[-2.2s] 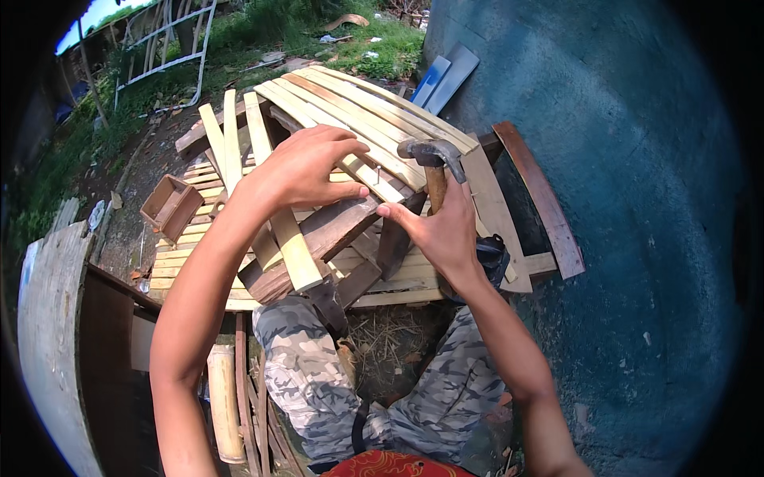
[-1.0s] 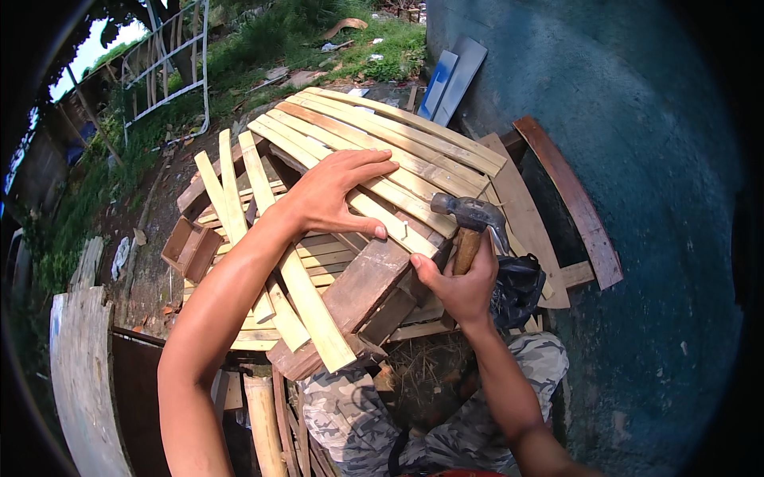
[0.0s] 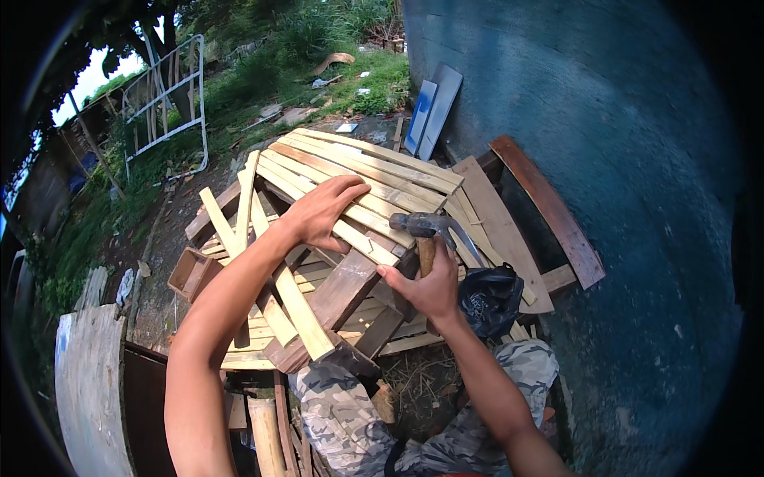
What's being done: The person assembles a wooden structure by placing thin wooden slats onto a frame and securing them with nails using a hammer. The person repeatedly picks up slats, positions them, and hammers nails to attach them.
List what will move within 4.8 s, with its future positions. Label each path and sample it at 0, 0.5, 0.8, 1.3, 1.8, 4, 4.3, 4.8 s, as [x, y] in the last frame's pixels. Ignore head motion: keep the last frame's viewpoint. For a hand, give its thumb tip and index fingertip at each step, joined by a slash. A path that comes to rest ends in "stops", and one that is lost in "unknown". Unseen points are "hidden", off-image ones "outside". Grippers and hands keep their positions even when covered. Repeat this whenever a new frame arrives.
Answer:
claw hammer with wooden handle: [426, 250] [432, 249] [435, 247] [436, 250] [432, 246] [434, 245] [433, 241] [443, 204]
thin pale wooden slat: [334, 227] [339, 227] [337, 225] [340, 225] [338, 224] [317, 211] [317, 204] [323, 202]
left hand: [338, 248]/[370, 185] [352, 246]/[363, 188] [357, 241]/[363, 188] [348, 228]/[364, 190] [348, 216]/[364, 189] [287, 207]/[333, 185] [285, 200]/[324, 176] [288, 205]/[323, 185]
right hand: [379, 272]/[421, 231] [386, 272]/[421, 238] [389, 272]/[420, 235] [395, 270]/[417, 243] [390, 263]/[419, 234] [393, 263]/[419, 237] [394, 259]/[421, 237] [433, 219]/[445, 219]

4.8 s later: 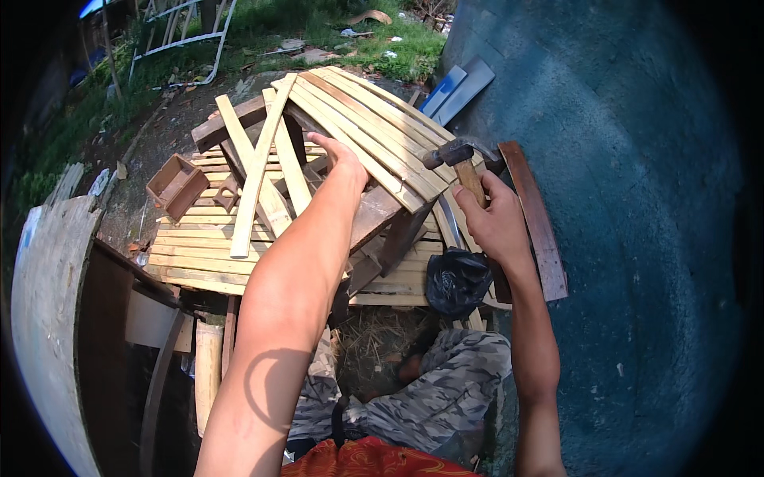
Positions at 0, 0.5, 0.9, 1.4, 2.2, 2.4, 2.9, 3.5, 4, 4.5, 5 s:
claw hammer with wooden handle: [468, 176] [436, 158] [462, 112] [434, 155] [468, 98] [448, 161] [438, 187] [436, 200] [438, 172] [443, 148] [480, 91]
left hand: [306, 133]/[343, 126] [305, 133]/[339, 127] [305, 132]/[340, 128] [305, 132]/[339, 130] [304, 136]/[334, 139] [304, 138]/[334, 139] [305, 129]/[342, 120] [316, 117]/[364, 105] [317, 135]/[356, 115] [319, 136]/[357, 138] [318, 134]/[354, 130]
right hand: [458, 186]/[463, 191] [442, 169]/[455, 171] [459, 139]/[467, 147] [441, 162]/[456, 167] [454, 136]/[464, 138] [447, 170]/[463, 172] [395, 210]/[435, 202] [405, 202]/[422, 209] [443, 181]/[458, 178] [453, 161]/[473, 173] [474, 115]/[478, 145]

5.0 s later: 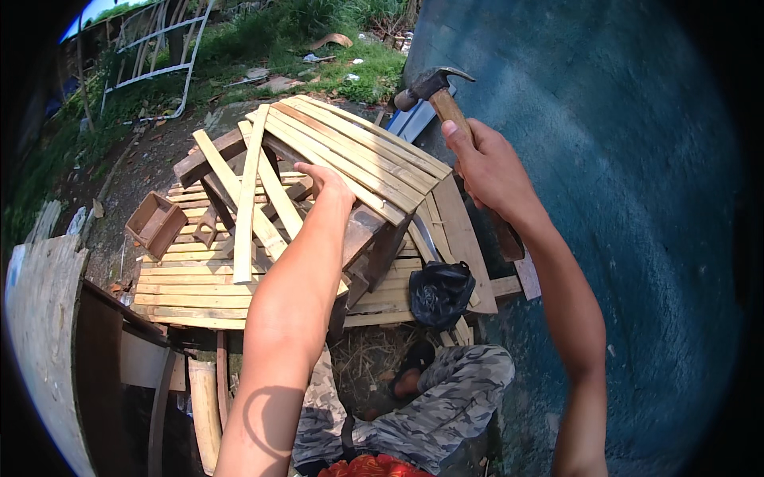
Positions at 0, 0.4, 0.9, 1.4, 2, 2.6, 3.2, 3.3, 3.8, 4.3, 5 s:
claw hammer with wooden handle: [449, 112] [457, 120] [451, 121] [415, 193] [411, 199] [445, 255] [441, 270] [440, 270] [433, 279] [427, 282] [446, 266]
wooden frame with slatted top: [361, 191] [361, 191] [361, 191] [361, 191] [361, 191] [350, 194] [382, 198] [382, 198] [371, 198] [359, 198] [333, 209]
left hand: [294, 164]/[328, 157] [293, 164]/[329, 160] [292, 163]/[329, 161] [292, 165]/[320, 168] [291, 158]/[317, 164] [334, 128]/[296, 137] [395, 251]/[384, 208] [398, 257]/[389, 213] [389, 223]/[351, 206] [387, 216]/[347, 206] [376, 246]/[327, 229]
right hand: [446, 135]/[451, 162] [452, 144]/[462, 172] [435, 149]/[445, 170] [409, 198]/[427, 207] [408, 213]/[426, 221] [432, 254]/[429, 266] [433, 275]/[436, 286] [433, 277]/[436, 287] [427, 286]/[434, 296] [423, 290]/[430, 299] [437, 272]/[440, 283]

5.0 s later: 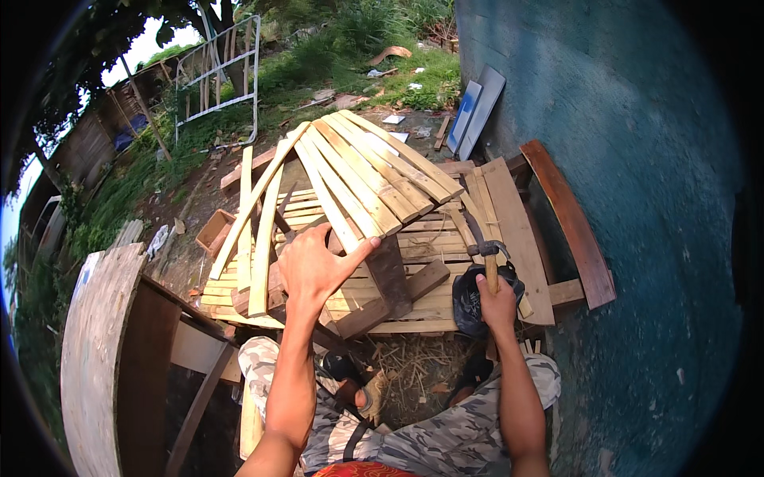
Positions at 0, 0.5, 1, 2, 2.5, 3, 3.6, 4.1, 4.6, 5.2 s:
claw hammer with wooden handle: [491, 270] [497, 266] [485, 272] [467, 273] [466, 273] [469, 274] [481, 275] [481, 275] [477, 275] [471, 276]
wooden frame with slatted top: [346, 212] [315, 232] stops
thin pale wooden slat: [254, 194] [254, 194] [245, 193] [247, 193] [250, 189] [238, 155] [318, 209] [323, 213] [295, 223] [308, 214]
left hand: [376, 246]/[336, 232] [325, 290]/[292, 251] [243, 221]/[224, 211] [257, 213]/[249, 204] [249, 194]/[234, 198] [232, 169]/[229, 184] [268, 185]/[280, 172] [308, 183]/[281, 186] [288, 181]/[288, 170] [291, 176]/[301, 171]
right hand: [479, 276]/[485, 289] [484, 272]/[487, 286] [472, 278]/[475, 291] [457, 281]/[465, 291] [458, 282]/[467, 292] [461, 283]/[470, 293] [470, 280]/[475, 292] [471, 282]/[475, 294] [466, 282]/[472, 295] [462, 285]/[471, 297]

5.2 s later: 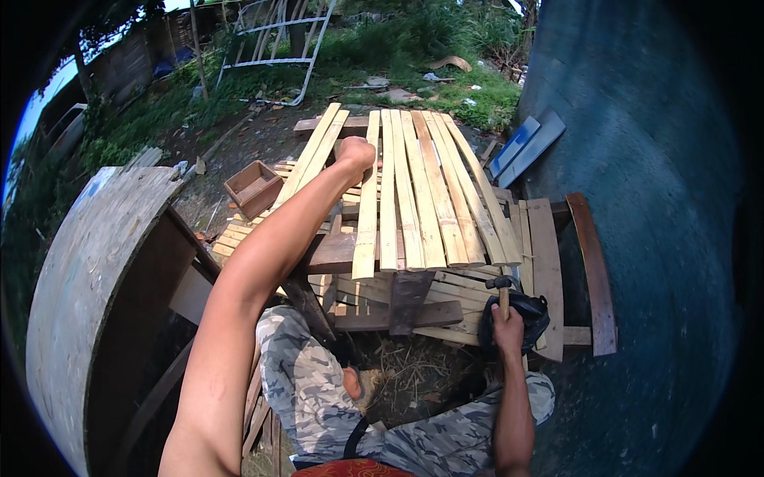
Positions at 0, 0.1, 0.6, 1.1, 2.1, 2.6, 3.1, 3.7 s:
claw hammer with wooden handle: [504, 299] [503, 299] [496, 298] [493, 299] [491, 303] [489, 303] [489, 303] [486, 309]
thin pale wooden slat: [368, 194] [370, 194] [376, 192] [382, 190] [385, 183] [388, 183] [381, 182] [375, 183]
left hand: [366, 151]/[375, 150] [371, 153]/[378, 153] [378, 153]/[381, 160] [386, 152]/[388, 163] [389, 159]/[395, 169] [388, 158]/[390, 168] [385, 156]/[389, 167] [379, 254]/[366, 217]
right hand: [494, 305]/[497, 318] [493, 305]/[497, 318] [489, 304]/[492, 317] [485, 305]/[489, 317] [484, 309]/[489, 321] [482, 309]/[488, 317] [482, 309]/[489, 318] [479, 315]/[485, 326]

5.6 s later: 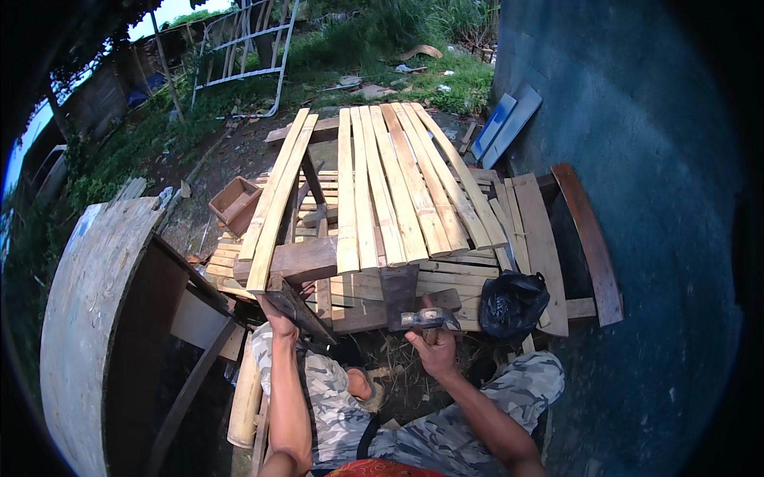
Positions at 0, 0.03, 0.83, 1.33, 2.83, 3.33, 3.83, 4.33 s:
claw hammer with wooden handle: [430, 327] [425, 329] [482, 280] [507, 238] [478, 328] [502, 320] [524, 280] [528, 288]
wooden frame with slatted top: [364, 224] [364, 223] [407, 207] [387, 213] [406, 208] [405, 206] [419, 200] [434, 195]
left hand: [248, 290]/[274, 272] [250, 289]/[279, 272] [412, 293]/[423, 297] [451, 301]/[451, 295] [327, 275]/[310, 289] [320, 264]/[309, 265] [335, 285]/[326, 283] [281, 238]/[292, 234]
right hand: [409, 331]/[417, 320] [402, 332]/[410, 319] [481, 258]/[478, 258] [491, 233]/[487, 238] [474, 305]/[477, 308] [504, 288]/[507, 290] [525, 244]/[523, 253] [531, 251]/[528, 259]

